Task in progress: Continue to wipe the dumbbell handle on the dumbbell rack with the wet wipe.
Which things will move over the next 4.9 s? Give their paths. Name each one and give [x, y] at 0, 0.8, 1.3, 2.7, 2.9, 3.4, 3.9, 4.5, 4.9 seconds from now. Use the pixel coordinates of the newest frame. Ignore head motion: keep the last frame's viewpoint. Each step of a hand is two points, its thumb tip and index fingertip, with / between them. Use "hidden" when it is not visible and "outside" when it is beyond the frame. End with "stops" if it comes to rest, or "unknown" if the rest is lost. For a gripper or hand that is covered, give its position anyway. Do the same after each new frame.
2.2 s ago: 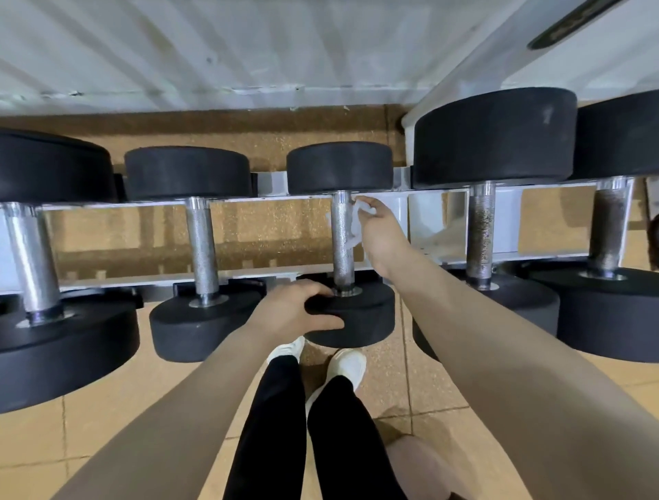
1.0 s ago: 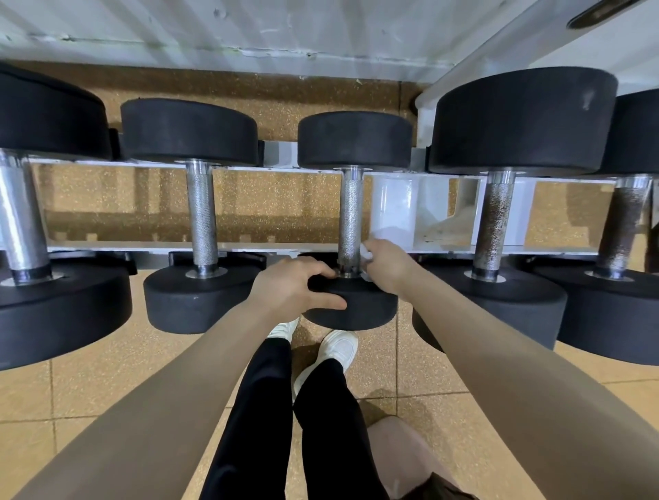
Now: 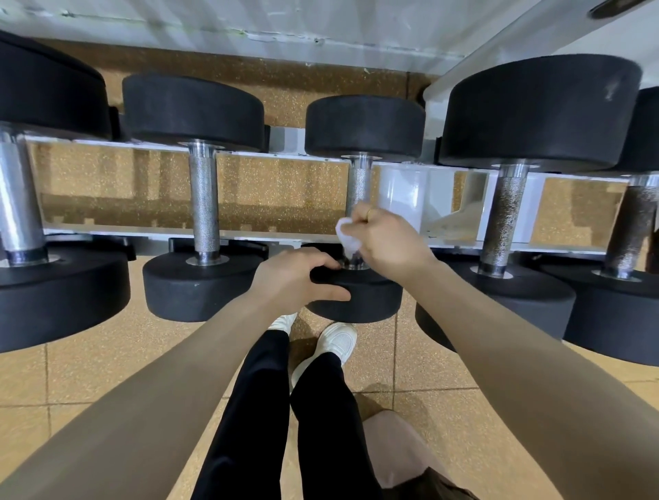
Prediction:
white wet wipe: [348, 235] [332, 211] hidden [372, 232] [377, 194] [369, 198] [371, 198] [356, 222] [346, 237]
left hand: [351, 292]/[341, 264] [328, 287]/[333, 263] stops
right hand: [357, 235]/[350, 235] [352, 213]/[344, 210] [343, 242]/[337, 234] [373, 229]/[370, 210] [375, 196]/[367, 182] [371, 200]/[357, 187] [391, 206]/[370, 189] [354, 213]/[336, 202] [363, 239]/[354, 236]

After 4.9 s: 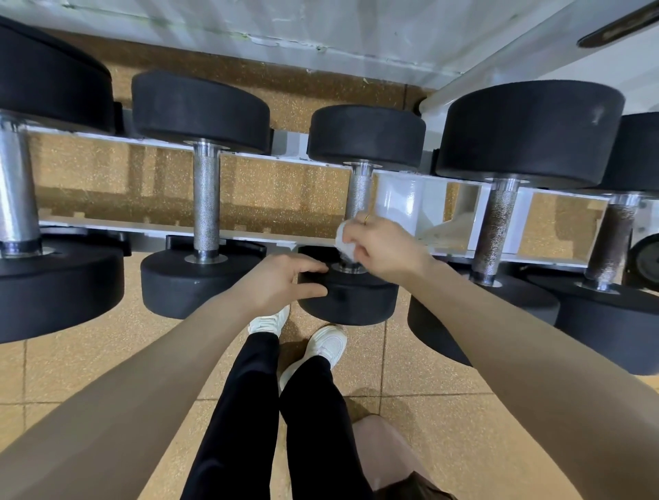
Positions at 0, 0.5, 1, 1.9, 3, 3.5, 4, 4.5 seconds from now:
white wet wipe: [345, 241] [343, 224] [356, 200] [393, 266] [547, 267] [526, 219] [523, 209] [528, 218]
left hand: [325, 286]/[330, 263] [325, 288]/[328, 264] [324, 288]/[329, 264] [402, 258]/[381, 278] [505, 254]/[506, 258] [477, 300]/[471, 287] stops
right hand: [362, 244]/[353, 240] [360, 219]/[347, 216] [370, 196]/[364, 196] [422, 228]/[411, 238] [563, 256]/[553, 256] [535, 212]/[512, 203] [526, 198]/[509, 190] [535, 205]/[519, 206]

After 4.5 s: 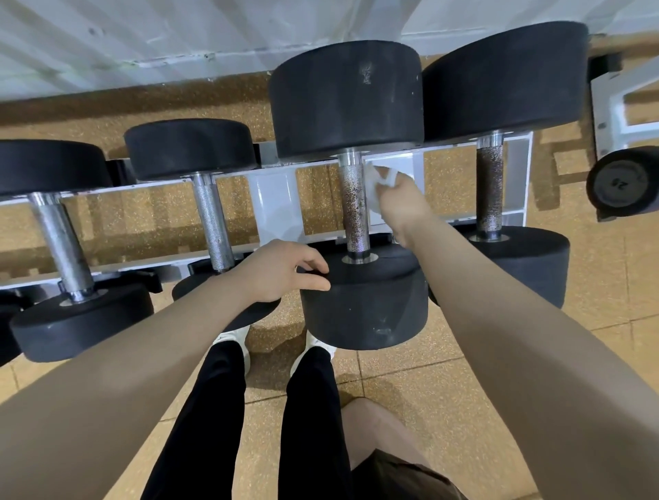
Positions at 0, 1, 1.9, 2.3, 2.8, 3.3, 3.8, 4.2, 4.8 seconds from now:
white wet wipe: [376, 188] [358, 199] [378, 244] [347, 192] [345, 178] [336, 186] [324, 191] [333, 198] [370, 182]
right hand: [377, 174]/[366, 177] [380, 212]/[362, 214] [381, 247]/[376, 248] [359, 200]/[350, 203] [355, 193]/[339, 183] [352, 187]/[345, 184] [353, 190]/[338, 192] [359, 196]/[347, 207] [376, 180]/[362, 156]

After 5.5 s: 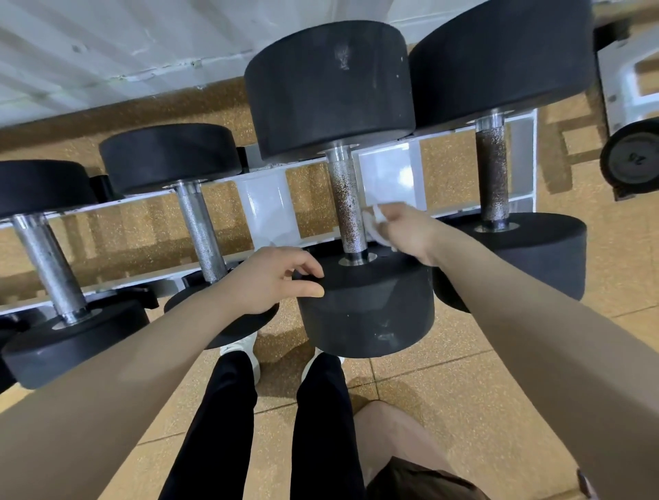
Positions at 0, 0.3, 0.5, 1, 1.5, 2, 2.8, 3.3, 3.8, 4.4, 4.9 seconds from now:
white wet wipe: [375, 226] [364, 185] [371, 225] [371, 236] [324, 213] [332, 213] [348, 215] [464, 232] [511, 204] [514, 170] [497, 180]
left hand: [324, 289]/[327, 275] [323, 290]/[327, 275] [324, 289]/[327, 274] [324, 288]/[327, 273] [324, 287]/[326, 274] [324, 287]/[327, 273] [325, 287]/[326, 266] [456, 207]/[458, 216] [494, 167]/[510, 175] [483, 166]/[474, 171] [476, 257]/[480, 233]
right hand: [370, 222]/[357, 230] [363, 191]/[351, 170] [365, 219]/[354, 214] [378, 232]/[360, 230] [342, 225]/[338, 225] [352, 241]/[342, 233] [361, 221]/[331, 220] [457, 213]/[433, 205] [544, 206]/[521, 193] [555, 148]/[538, 151] [521, 172]/[501, 176]

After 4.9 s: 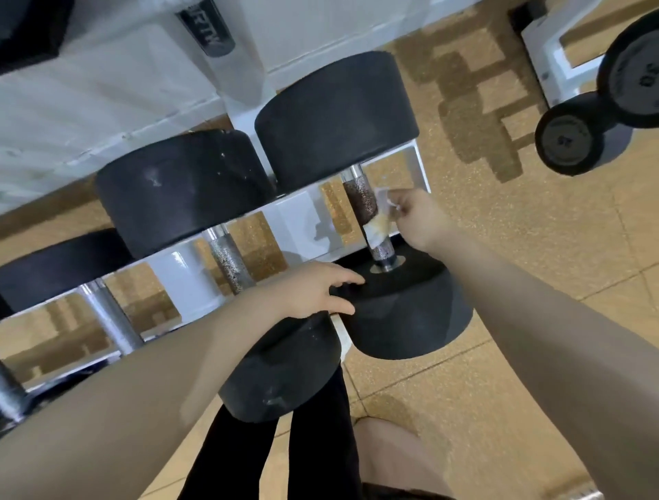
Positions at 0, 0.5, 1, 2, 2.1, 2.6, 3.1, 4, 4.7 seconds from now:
white wet wipe: [379, 220] [384, 216] [384, 209] [396, 246] [397, 240] [386, 210] [377, 232] [358, 257] [339, 199]
right hand: [396, 210]/[384, 214] [382, 209]/[376, 211] [387, 214]/[376, 204] [400, 237]/[401, 242] [404, 226]/[397, 223] [389, 204]/[385, 202] [384, 212]/[373, 216] [382, 259]/[375, 249] [372, 197]/[339, 194]

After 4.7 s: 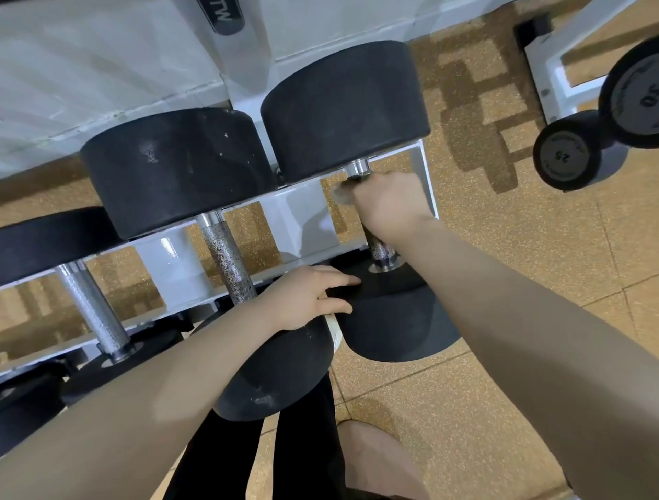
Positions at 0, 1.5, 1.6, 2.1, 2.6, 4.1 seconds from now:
white wet wipe: [343, 194] [394, 220] [402, 243] hidden hidden [376, 188]
left hand: [351, 307]/[361, 279] [350, 306]/[361, 279] [351, 305]/[361, 279] [351, 304]/[360, 279] [342, 299]/[357, 277] [336, 294]/[354, 284]
right hand: [377, 193]/[343, 188] [388, 210]/[385, 212] [401, 234]/[400, 238] [376, 235]/[361, 229] [360, 202]/[345, 192] [397, 192]/[383, 192]

